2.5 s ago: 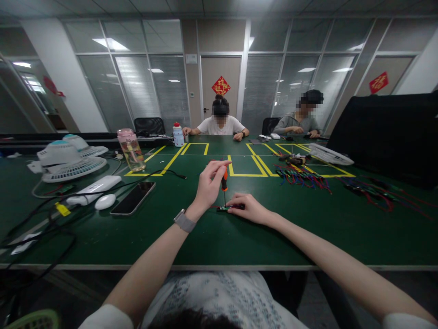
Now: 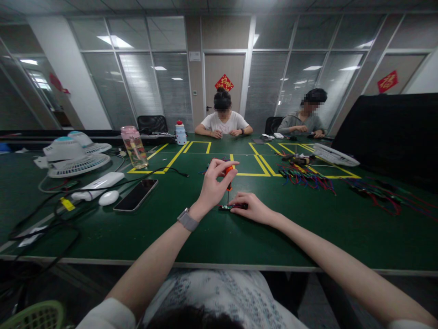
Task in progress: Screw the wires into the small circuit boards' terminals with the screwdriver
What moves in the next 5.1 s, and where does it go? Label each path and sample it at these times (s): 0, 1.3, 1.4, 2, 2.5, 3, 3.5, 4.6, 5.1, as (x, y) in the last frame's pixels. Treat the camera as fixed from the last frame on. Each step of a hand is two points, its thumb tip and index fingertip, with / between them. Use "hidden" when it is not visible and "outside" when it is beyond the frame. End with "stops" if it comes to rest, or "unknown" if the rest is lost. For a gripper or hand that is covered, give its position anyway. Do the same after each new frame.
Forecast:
left hand: (234, 170)/(238, 164) (228, 167)/(235, 158) (227, 166)/(233, 156) (226, 168)/(236, 162) (234, 172)/(238, 165) (231, 169)/(232, 163) (231, 170)/(234, 161) (227, 168)/(232, 159) (226, 167)/(234, 162)

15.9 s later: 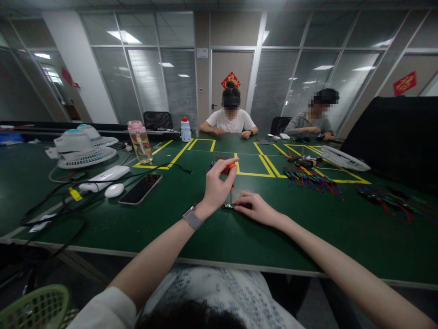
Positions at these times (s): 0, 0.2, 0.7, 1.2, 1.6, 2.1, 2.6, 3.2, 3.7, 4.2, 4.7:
orange-handled screwdriver: (232, 181) (232, 182) (231, 181) (231, 182) (232, 181) (232, 182) (230, 181) (226, 180) (218, 172) stops
left hand: (237, 168)/(240, 162) (234, 167)/(241, 163) (239, 170)/(240, 162) (230, 167)/(238, 158) (235, 168)/(243, 160) (236, 168)/(240, 161) (236, 167)/(239, 160) (230, 165)/(233, 158) (224, 161)/(228, 154) (226, 163)/(231, 157) (224, 162)/(231, 156)

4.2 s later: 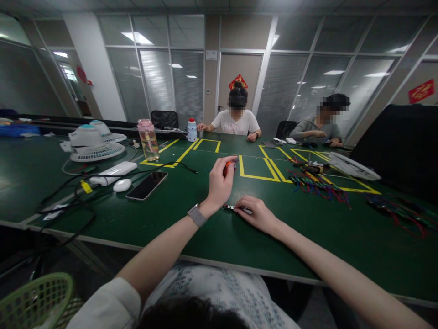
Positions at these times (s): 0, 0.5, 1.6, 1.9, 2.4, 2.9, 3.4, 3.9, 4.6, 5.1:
orange-handled screwdriver: (226, 173) (225, 173) (229, 199) (230, 199) (230, 199) (228, 193) (231, 196) (232, 182) stops
small circuit board with wires: (232, 207) (231, 208) (236, 208) (237, 208) (239, 205) (251, 196) (253, 195) (246, 204) (255, 191) (282, 178)
left hand: (232, 164)/(237, 159) (230, 163)/(237, 158) (230, 211)/(231, 209) (231, 212)/(231, 209) (231, 211)/(231, 208) (233, 210)/(237, 195) (235, 209)/(235, 206) (239, 181)/(239, 182) stops
right hand: (235, 210)/(235, 212) (235, 211)/(232, 212) (239, 210)/(237, 214) (239, 209)/(238, 213) (243, 205)/(241, 210) (255, 196)/(254, 199) (256, 197)/(256, 199) (250, 202)/(250, 204) (259, 193)/(258, 195) (283, 178)/(283, 181)

